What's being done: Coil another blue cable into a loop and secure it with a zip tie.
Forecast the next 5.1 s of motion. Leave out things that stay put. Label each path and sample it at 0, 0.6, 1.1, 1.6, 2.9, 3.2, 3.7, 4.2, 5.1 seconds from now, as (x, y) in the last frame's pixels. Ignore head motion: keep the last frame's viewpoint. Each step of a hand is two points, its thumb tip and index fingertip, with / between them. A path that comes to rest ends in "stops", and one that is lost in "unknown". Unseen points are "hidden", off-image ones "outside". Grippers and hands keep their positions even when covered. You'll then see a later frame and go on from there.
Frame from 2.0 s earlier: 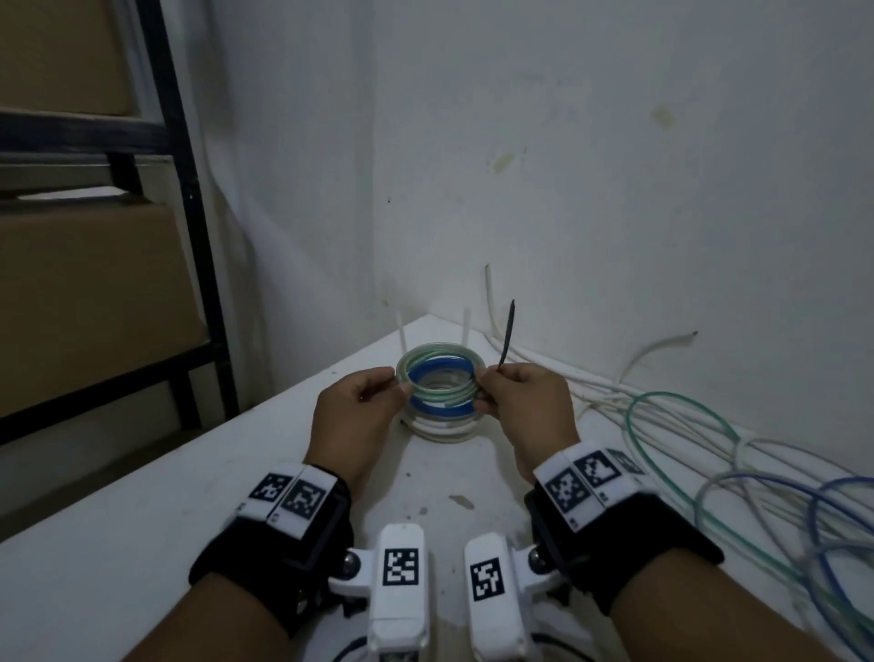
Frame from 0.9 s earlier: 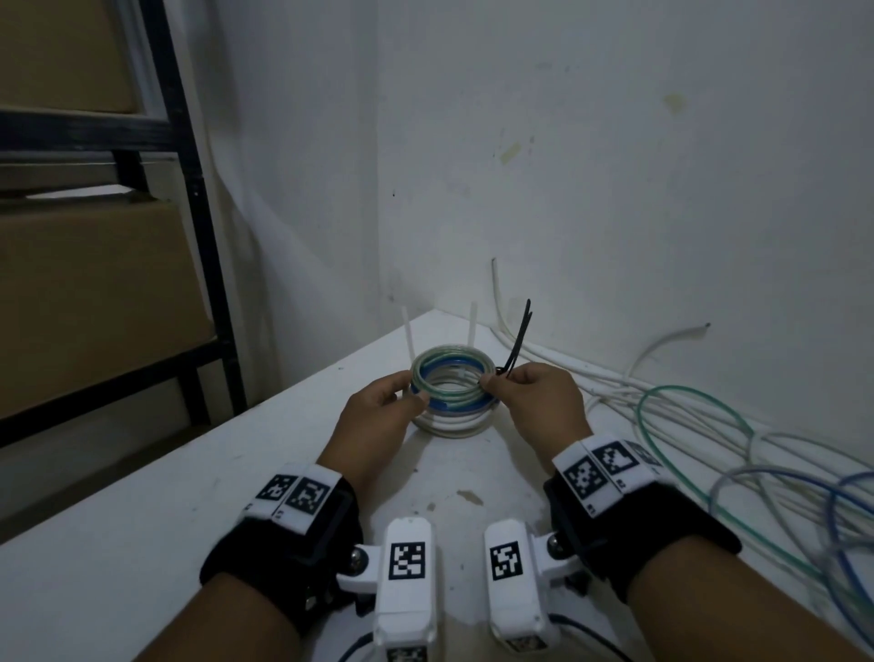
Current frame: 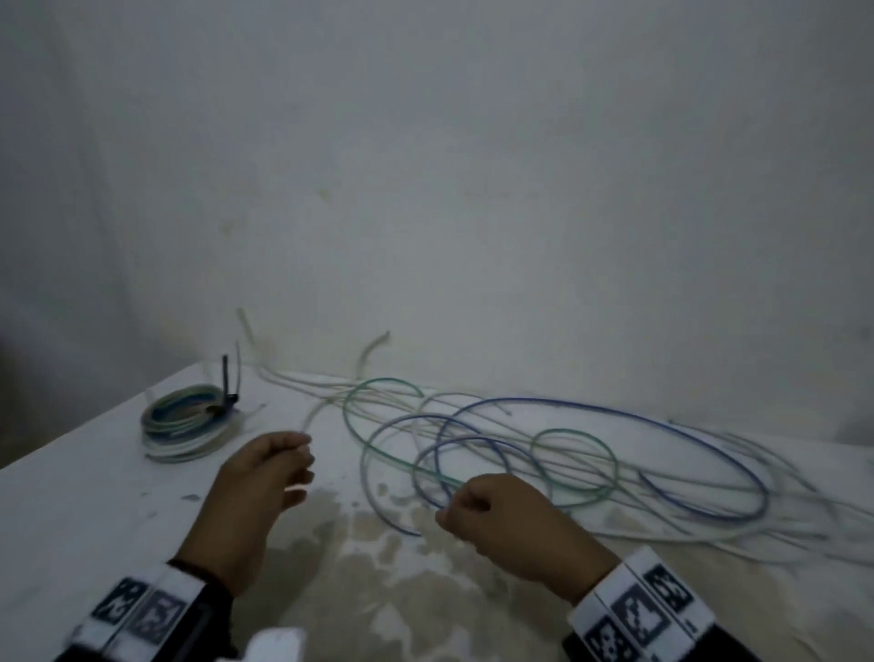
blue cable: (601, 410) (601, 410) (575, 405) (584, 407) (660, 395) (646, 334) (721, 293) (682, 468) (744, 410)
left hand: (308, 451)/(318, 445) (570, 519)/(576, 511) (558, 515)/(558, 502) (558, 517)/(537, 491) (558, 254)/(570, 263) (652, 196)/(681, 197) (826, 85)/outside (695, 305)/(709, 314) (750, 455)/(780, 488)
right hand: (434, 501)/(465, 530) (714, 528)/(779, 560) (715, 513)/(726, 532) (746, 418)/(741, 431) outside outside outside outside outside

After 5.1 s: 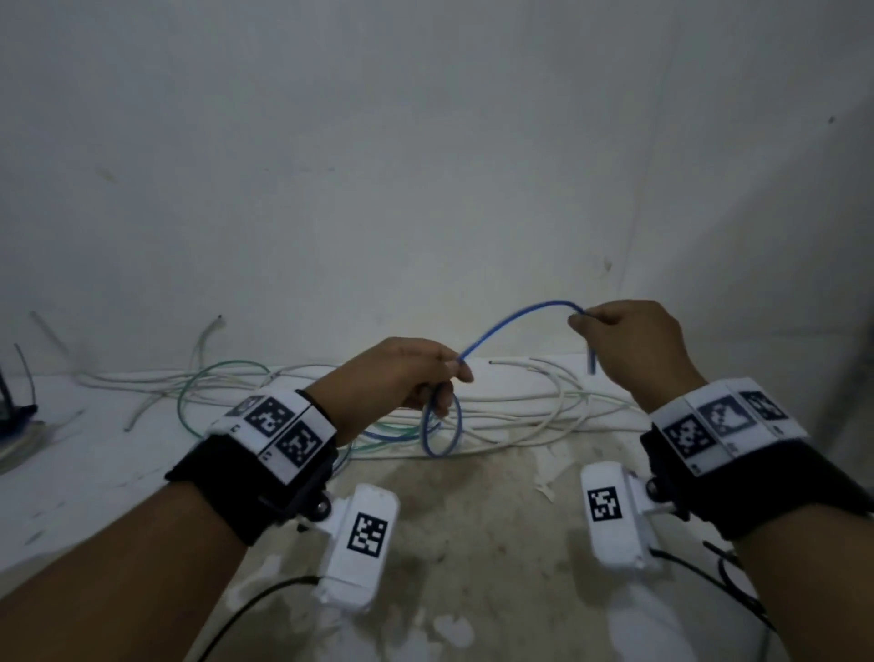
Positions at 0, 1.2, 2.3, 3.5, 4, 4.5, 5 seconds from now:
blue cable: (489, 333) (444, 368) (513, 345) (516, 359) (487, 354) (467, 345) (461, 360)
left hand: (451, 361)/(467, 380) (435, 339)/(454, 325) (501, 422)/(492, 441) (467, 327)/(450, 344) (483, 347)/(490, 357) (473, 344)/(469, 347) (430, 325)/(451, 335)
right hand: (569, 315)/(574, 324) (448, 365)/(440, 400) (538, 317)/(507, 319) (535, 383)/(523, 405) (494, 359)/(475, 386) (461, 352)/(434, 367) (493, 336)/(460, 339)

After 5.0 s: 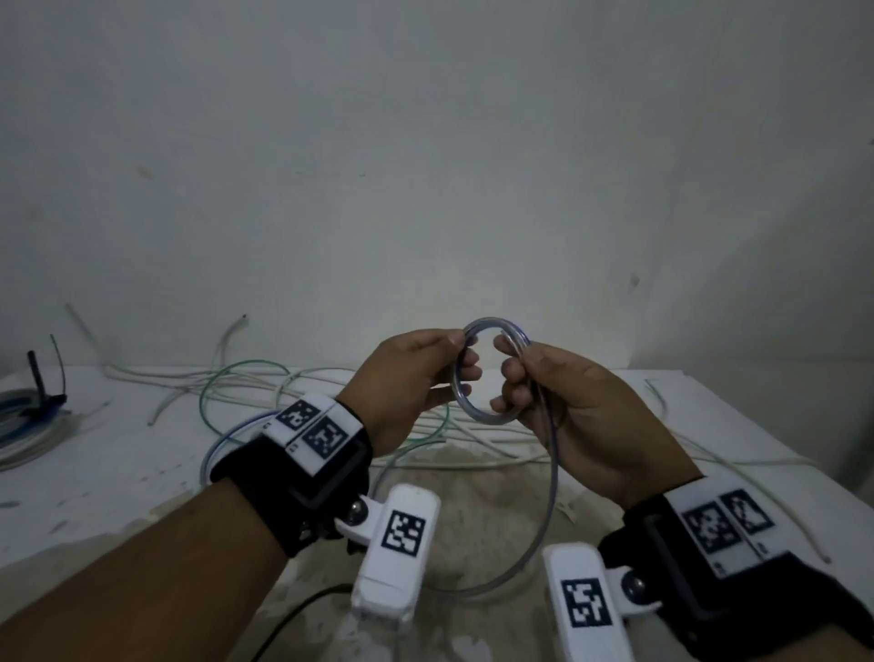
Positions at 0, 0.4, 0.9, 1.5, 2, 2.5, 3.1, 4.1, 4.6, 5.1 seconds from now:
blue cable: (492, 371) (495, 407) (483, 420) (455, 363) (381, 325) (406, 353) (447, 378) (470, 387) (451, 368) (503, 378)
left hand: (460, 335)/(481, 345) (498, 355)/(511, 348) (469, 369)/(482, 396) (417, 309)/(427, 328) (347, 279)/(346, 293) (367, 300)/(367, 319) (436, 344)/(446, 359) (461, 377)/(469, 419) (487, 388)/(510, 389) (459, 393)/(463, 407)
right hand: (527, 349)/(492, 350) (521, 367)/(517, 371) (503, 381)/(485, 381) (523, 374)/(511, 358) (510, 461)/(496, 447) (499, 422)/(497, 439) (449, 416)/(449, 438) (468, 358)/(495, 379) (483, 382)/(457, 380) (518, 375)/(490, 379)

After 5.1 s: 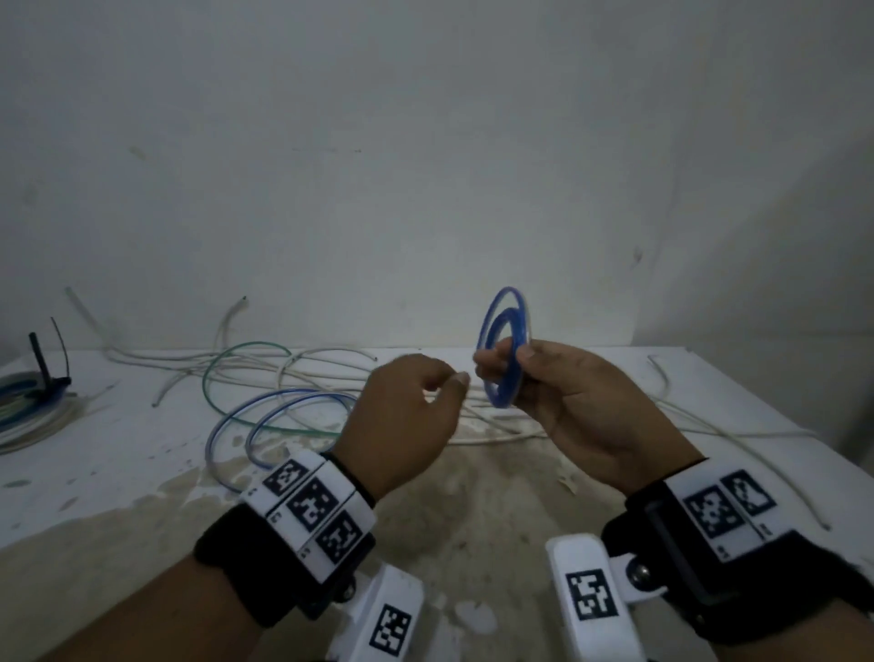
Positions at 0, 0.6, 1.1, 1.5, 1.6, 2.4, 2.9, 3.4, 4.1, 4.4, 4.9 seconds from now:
blue cable: (504, 351) (537, 353) (539, 344) (530, 353) (523, 357) (522, 385) (523, 404) (524, 414) (616, 535) (575, 502) (569, 516)
left hand: (459, 366)/(464, 380) (466, 353)/(480, 339) (486, 410)/(496, 392) (507, 407)/(493, 402) (511, 415)/(493, 405) (544, 441)/(531, 425) (543, 450)/(540, 445) (578, 455)/(553, 444) (592, 447)/(623, 505) (542, 439)/(546, 456) (534, 459)/(567, 468)
right hand: (519, 347)/(491, 352) (584, 293)/(542, 307) (591, 287)/(546, 296) (572, 296)/(527, 306) (562, 300)/(517, 310) (530, 317)/(498, 355) (528, 351)/(504, 379) (540, 396)/(515, 413) (593, 468)/(611, 457) (635, 436)/(651, 452) (802, 592)/(809, 596)

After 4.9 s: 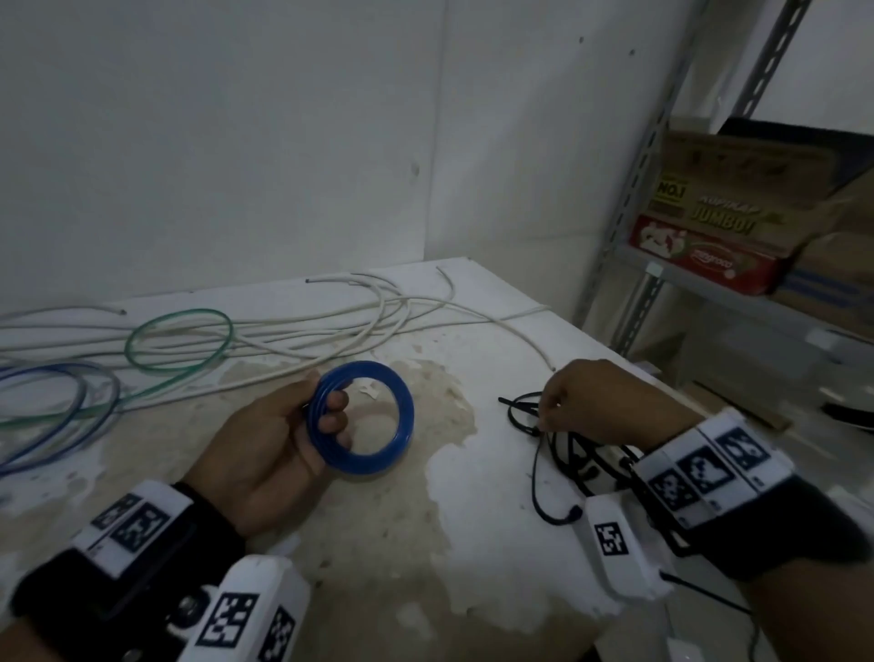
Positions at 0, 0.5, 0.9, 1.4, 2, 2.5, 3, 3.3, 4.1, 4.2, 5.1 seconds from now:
blue cable: (361, 418) (355, 419) (312, 391) (248, 367) (229, 376) (242, 392) (242, 406) (244, 405) (248, 411) (250, 412) (261, 403)
black zip tie: hidden (507, 401) (405, 275) (294, 331) (188, 323) (207, 337) (226, 335) (226, 336) (253, 333) (253, 335) (273, 334)
left hand: (319, 374)/(353, 374) (312, 375)/(345, 373) (259, 356)/(287, 354) (195, 337)/(211, 327) (200, 331)/(226, 322) (201, 337)/(220, 315) (224, 339)/(241, 348) (226, 340)/(244, 328) (238, 344)/(264, 351) (243, 346)/(263, 362) (253, 342)/(276, 354)
right hand: (535, 417)/(540, 419) (523, 400)/(531, 402) (447, 274)/(436, 269) (322, 360)/(315, 364) (225, 341)/(209, 356) (242, 334)/(241, 309) (263, 318)/(258, 300) (270, 316)/(261, 301) (265, 321)/(251, 313) (261, 324)/(246, 320) (263, 323)/(264, 343)

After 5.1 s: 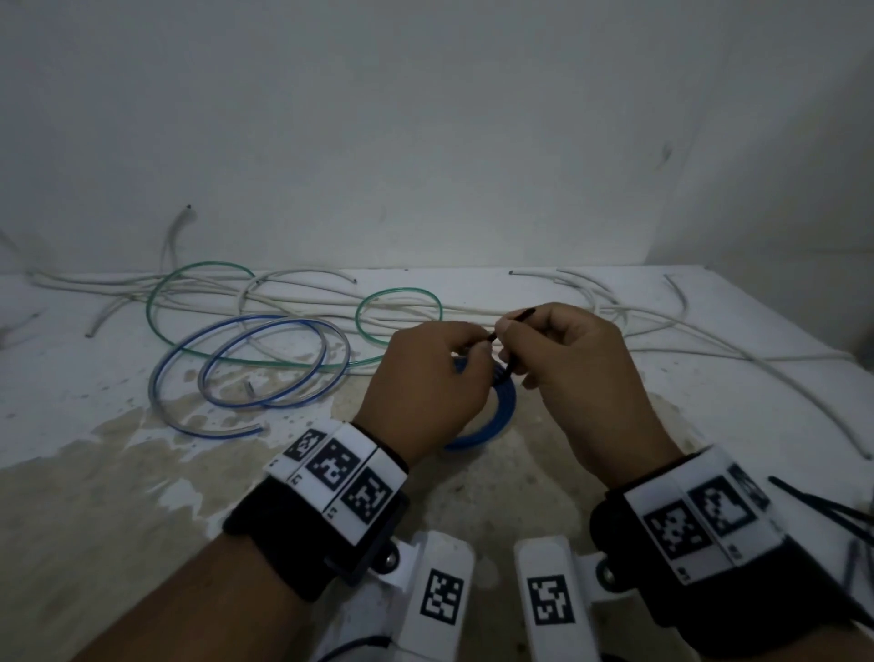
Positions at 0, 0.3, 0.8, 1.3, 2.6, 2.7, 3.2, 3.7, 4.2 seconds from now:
blue cable: (478, 405) (484, 400) (494, 401) (497, 407) (492, 412) (490, 410) (498, 415) (489, 413) (506, 432)
black zip tie: (505, 334) (505, 330) (513, 328) (515, 326) (521, 320) (523, 315) (529, 296) (522, 302) (552, 298)
left hand: (483, 339)/(498, 355) (488, 341)/(493, 371) (486, 326)/(488, 356) (521, 344)/(500, 372) (505, 325)/(513, 337) (511, 334)/(510, 341) (501, 343)/(505, 341) (493, 340)/(497, 341) (520, 359)/(532, 359)
right hand: (500, 320)/(498, 343) (489, 329)/(487, 353) (517, 307)/(513, 308) (509, 318)/(504, 329) (527, 308)/(520, 298) (525, 309)/(517, 299) (522, 299)/(517, 300) (513, 310)/(513, 332) (546, 292)/(539, 316)

